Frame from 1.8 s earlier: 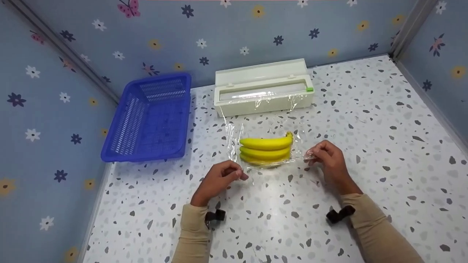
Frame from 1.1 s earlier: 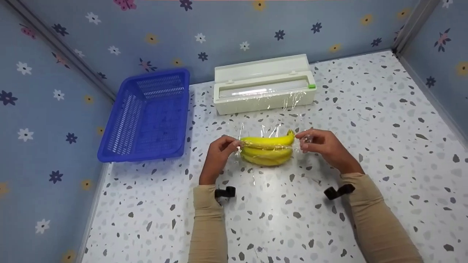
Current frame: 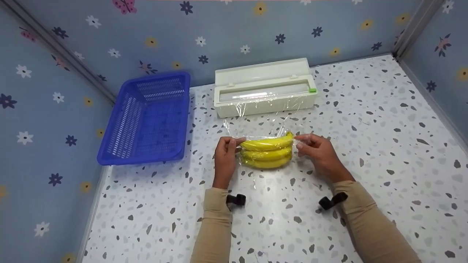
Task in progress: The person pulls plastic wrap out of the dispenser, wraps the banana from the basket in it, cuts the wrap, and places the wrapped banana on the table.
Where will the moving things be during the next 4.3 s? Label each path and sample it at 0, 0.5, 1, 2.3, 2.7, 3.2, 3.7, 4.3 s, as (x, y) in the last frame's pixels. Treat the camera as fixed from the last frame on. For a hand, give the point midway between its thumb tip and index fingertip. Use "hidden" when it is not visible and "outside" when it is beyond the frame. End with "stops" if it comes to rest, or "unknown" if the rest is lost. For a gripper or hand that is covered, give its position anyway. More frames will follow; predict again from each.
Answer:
left hand: (230, 137) (229, 136) (228, 136) (226, 136) (228, 132) (233, 136) (235, 135) (271, 138)
right hand: (291, 137) (296, 127) (295, 126) (295, 131) (295, 128) (292, 129) (288, 134) (289, 133)

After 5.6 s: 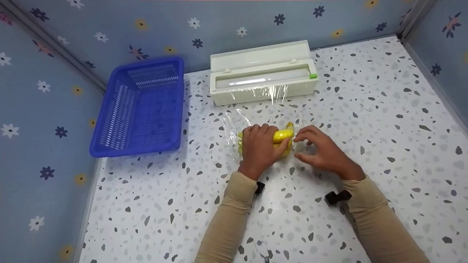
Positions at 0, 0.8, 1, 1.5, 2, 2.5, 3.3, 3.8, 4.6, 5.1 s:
left hand: (276, 133) (276, 133) (276, 133) (278, 132) (280, 133) (279, 132) (279, 132) (274, 125) (229, 122) (240, 143)
right hand: (290, 144) (289, 142) (290, 139) (296, 133) (296, 136) (290, 140) (286, 136) (299, 125) (269, 130) (270, 130)

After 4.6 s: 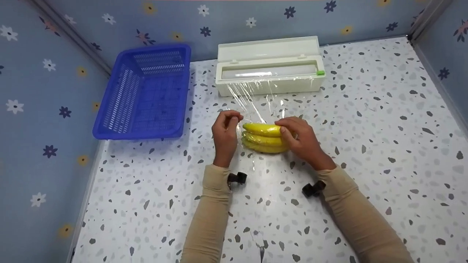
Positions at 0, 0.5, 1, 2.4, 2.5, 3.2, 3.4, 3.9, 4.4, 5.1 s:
left hand: (233, 113) (243, 134) (236, 135) (231, 129) (232, 128) (232, 130) (233, 130) (231, 127) (234, 128) (234, 135)

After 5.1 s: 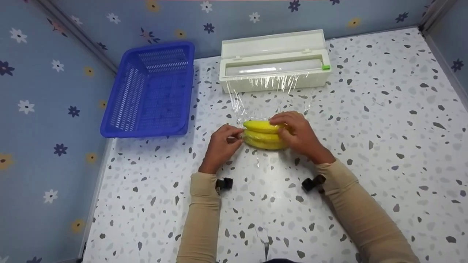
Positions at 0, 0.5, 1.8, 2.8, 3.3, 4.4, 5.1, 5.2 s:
clear plastic wrap sheet: (269, 105) (269, 105) (270, 105) (270, 106) (272, 108) (272, 108) (278, 107) (279, 106)
left hand: (239, 132) (236, 130) (233, 125) (238, 124) (232, 123) (270, 99) (288, 83) (291, 80)
right hand: (270, 123) (270, 122) (271, 123) (273, 118) (301, 95) (320, 67) (316, 71) (314, 71)

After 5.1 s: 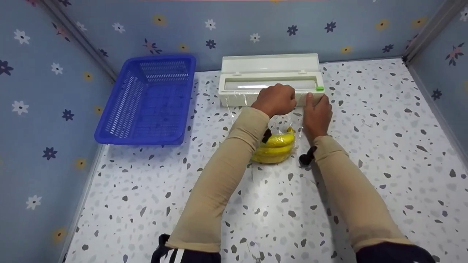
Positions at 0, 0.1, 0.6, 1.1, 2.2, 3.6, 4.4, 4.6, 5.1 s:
clear plastic wrap sheet: (276, 123) (277, 122) (247, 121) (250, 117) (253, 112) (253, 115) (294, 114) stops
green slide cutter: (320, 88) (320, 88) (320, 88) (321, 88) (321, 89) (316, 88) (308, 89) (307, 89) (302, 89)
left hand: (285, 101) (288, 98) (311, 87) (314, 81) (316, 84) (306, 83) (302, 85) (301, 85) (295, 85)

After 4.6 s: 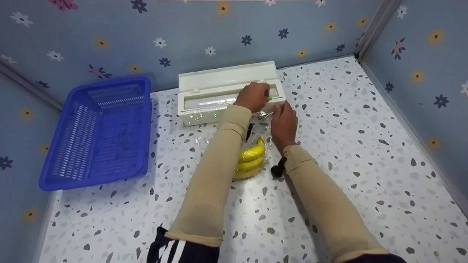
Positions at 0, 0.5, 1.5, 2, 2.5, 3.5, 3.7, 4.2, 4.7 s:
clear plastic wrap sheet: (255, 131) (253, 131) (252, 132) (249, 133) (248, 132) (243, 134) stops
green slide cutter: (269, 99) (264, 99) (260, 100) (254, 101) (253, 100) (239, 103) (234, 102) (232, 103) (229, 104)
left hand: (262, 95) (256, 95) (253, 96) (245, 97) (250, 97) (235, 99) (231, 100) (229, 100) (225, 101)

